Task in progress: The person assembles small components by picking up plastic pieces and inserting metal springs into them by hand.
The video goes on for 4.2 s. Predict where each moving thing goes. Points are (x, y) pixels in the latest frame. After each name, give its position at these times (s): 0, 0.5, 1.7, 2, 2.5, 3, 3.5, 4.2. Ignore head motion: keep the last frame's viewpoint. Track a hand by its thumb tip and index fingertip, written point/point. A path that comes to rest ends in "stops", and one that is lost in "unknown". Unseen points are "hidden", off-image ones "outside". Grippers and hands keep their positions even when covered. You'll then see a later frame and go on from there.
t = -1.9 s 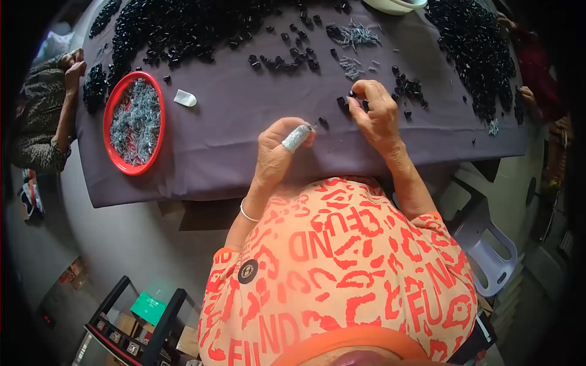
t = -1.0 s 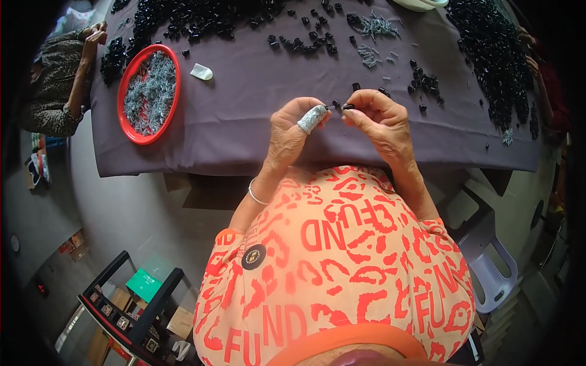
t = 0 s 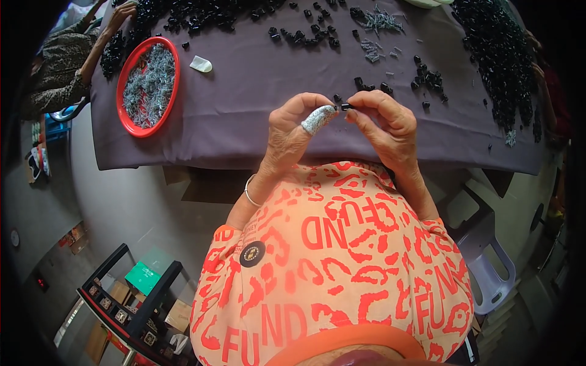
black plastic housing: (346, 107) (340, 107) hidden hidden hidden hidden (273, 66) (270, 65)
left hand: (328, 113)/(329, 104) (328, 114)/(328, 105) (318, 103)/(317, 94) (317, 103)/(324, 99) (307, 108)/(313, 105) (306, 104)/(309, 94) (282, 78)/(278, 66) (332, 103)/(331, 91)
right hand: (351, 115)/(351, 102) (346, 115)/(346, 104) (326, 101)/(321, 91) (329, 101)/(321, 86) (301, 113)/(294, 83) (293, 112)/(291, 86) (385, 76)/(389, 74) (393, 83)/(394, 75)

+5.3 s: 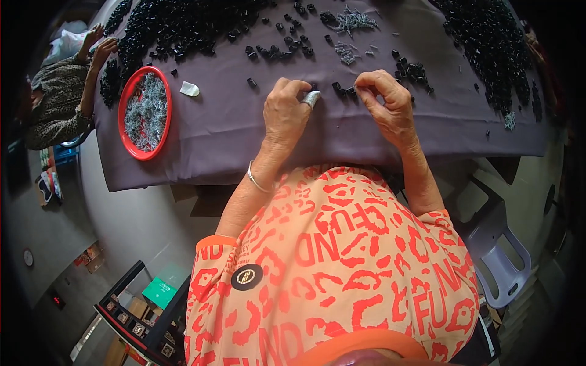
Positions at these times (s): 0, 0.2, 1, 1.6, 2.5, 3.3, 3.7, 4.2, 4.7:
small black plastic insert: (313, 87) (313, 88) (317, 80) (320, 93) (314, 114) (308, 114) (307, 113) (304, 116) (299, 112)
small metal springs: hidden hidden hidden (333, 92) hidden (312, 112) (310, 111) (308, 117) (305, 112)
left hand: (315, 96)/(306, 87) (313, 96)/(307, 87) (322, 89)/(310, 82) (314, 97)/(320, 96) (308, 120)/(310, 111) (305, 118)/(309, 117) (306, 121)/(308, 116) (299, 122)/(304, 120) (296, 117)/(300, 115)
right hand: (360, 91)/(359, 83) (358, 92)/(356, 85) (352, 98)/(352, 90) (339, 97)/(339, 91) (326, 114)/(324, 109) (319, 115)/(315, 108) (320, 113)/(316, 106) (321, 113)/(315, 105) (344, 88)/(347, 80)

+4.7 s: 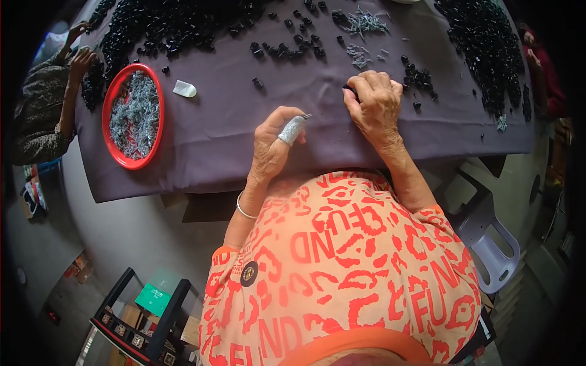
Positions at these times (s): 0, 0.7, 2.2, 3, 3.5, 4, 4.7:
small black plastic insert: (305, 116) (316, 113) (326, 120) hidden hidden hidden hidden
black plastic housing: (348, 89) (352, 104) (329, 119) hidden hidden (240, 84) (229, 87)
small metal springs: (309, 115) (321, 112) hidden hidden hidden hidden hidden
small metal springs: hidden hidden hidden hidden hidden (376, 60) (359, 66)
left hand: (300, 121)/(303, 118) (311, 120)/(313, 116) (326, 131)/(323, 119) (321, 113)/(320, 112) (302, 121)/(306, 112) (244, 90)/(239, 76) (325, 87)/(324, 73)
right hand: (348, 91)/(352, 83) (356, 107)/(352, 95) (337, 124)/(333, 115) (329, 122)/(321, 104) (293, 132)/(287, 95) (379, 60)/(381, 57) (365, 65)/(361, 64)

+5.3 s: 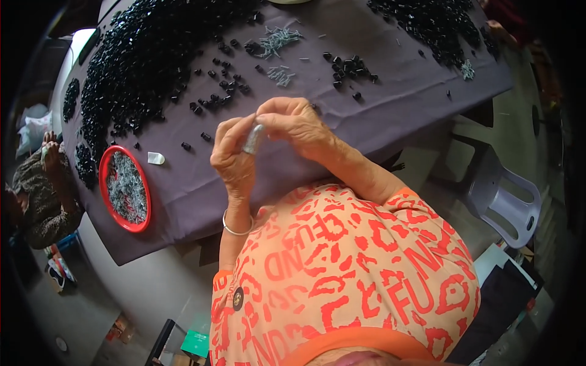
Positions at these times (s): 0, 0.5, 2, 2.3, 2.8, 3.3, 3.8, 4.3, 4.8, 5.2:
small black plastic insert: hidden hidden hidden (276, 116) (270, 137) (271, 148) (272, 153) (264, 148) (258, 148) (264, 150)
black plastic housing: hidden hidden hidden hidden (278, 115) (278, 115) (278, 115) (282, 110) (277, 134) (274, 145)
small metal springs: (256, 118) hidden (322, 99) (323, 98) (273, 137) (273, 145) (273, 152) (268, 147) (262, 146) (267, 148)
left hand: (257, 134)/(251, 116) (246, 135)/(247, 128) (304, 118)/(299, 106) (271, 125)/(270, 115) (267, 146)/(263, 135) (265, 154)/(263, 145) (269, 160)/(266, 151) (258, 154)/(260, 148) (251, 154)/(252, 146) (263, 158)/(257, 148)
right hand: (262, 116)/(257, 117) (263, 124)/(265, 124) (324, 98)/(321, 94) (324, 98)/(320, 93) (281, 139)/(277, 133) (281, 146)/(275, 141) (279, 152)/(279, 151) (290, 112)/(280, 100) (285, 135)/(278, 126) (286, 148)/(278, 138)

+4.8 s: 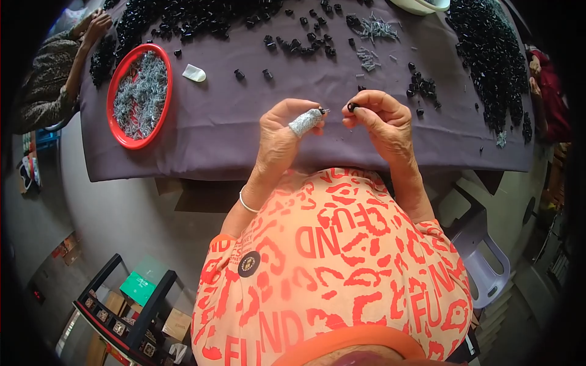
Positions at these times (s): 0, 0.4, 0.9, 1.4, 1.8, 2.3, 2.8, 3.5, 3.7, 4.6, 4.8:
small black plastic insert: (322, 111) (331, 115) (330, 123) hidden hidden hidden hidden hidden hidden hidden hidden
black plastic housing: (353, 107) (347, 115) (336, 123) (332, 115) hidden hidden hidden hidden (253, 84) stops
small black plastic insert: (361, 88) (361, 88) (361, 88) (361, 88) (361, 88) (361, 88) (361, 88) (356, 89) (349, 106) (320, 106) (326, 111)
small metal springs: hidden hidden hidden hidden hidden hidden hidden hidden hidden (348, 88) (333, 108)
left hand: (313, 113)/(316, 107) (325, 122)/(325, 110) (325, 130)/(326, 117) (323, 121)/(325, 112) (322, 113)/(326, 108) (331, 113)/(331, 112) (313, 120)/(309, 116) (280, 94)/(282, 80) (339, 107)/(342, 108) (313, 111)/(317, 108) (320, 116)/(322, 110)
right hand: (356, 112)/(354, 100) (351, 124)/(351, 111) (343, 132)/(342, 120) (339, 117)/(335, 107) (334, 114)/(328, 98) (339, 119)/(333, 102) (292, 135)/(287, 96) (356, 93)/(359, 87) (353, 109)/(353, 101) (355, 92)/(355, 88) (343, 111)/(342, 105)

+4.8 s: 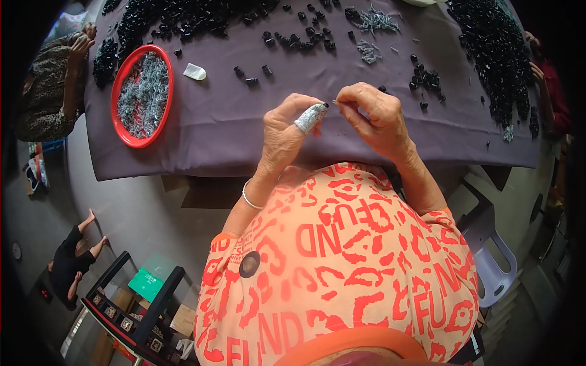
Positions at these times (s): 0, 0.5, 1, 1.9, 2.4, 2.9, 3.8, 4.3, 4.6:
small black plastic insert: (326, 105) (326, 113) (315, 118) (314, 106) (316, 110) (317, 110) (329, 117) (325, 95) (327, 98)
black plastic housing: (383, 90) (383, 90) (383, 90) (373, 94) (367, 90) (362, 89) (324, 104) (348, 87) (346, 94)
small metal springs: (333, 102) (325, 110) (317, 118) (316, 106) (319, 110) (320, 110) (333, 117) (330, 94) (332, 97)
left hand: (320, 111)/(323, 105) (317, 117)/(318, 107) (305, 123)/(311, 118) (308, 110)/(311, 111) (310, 115)/(313, 115) (310, 116)/(314, 112) (322, 123)/(323, 115) (317, 100)/(322, 98) (320, 102)/(322, 98)
right hand: (343, 105)/(342, 99) (337, 114)/(335, 110) (322, 120)/(322, 114) (380, 98)/(378, 88) (369, 95)/(369, 82) (368, 84)/(360, 80) (329, 105)/(326, 100) (358, 87)/(350, 82) (352, 95)/(347, 87)

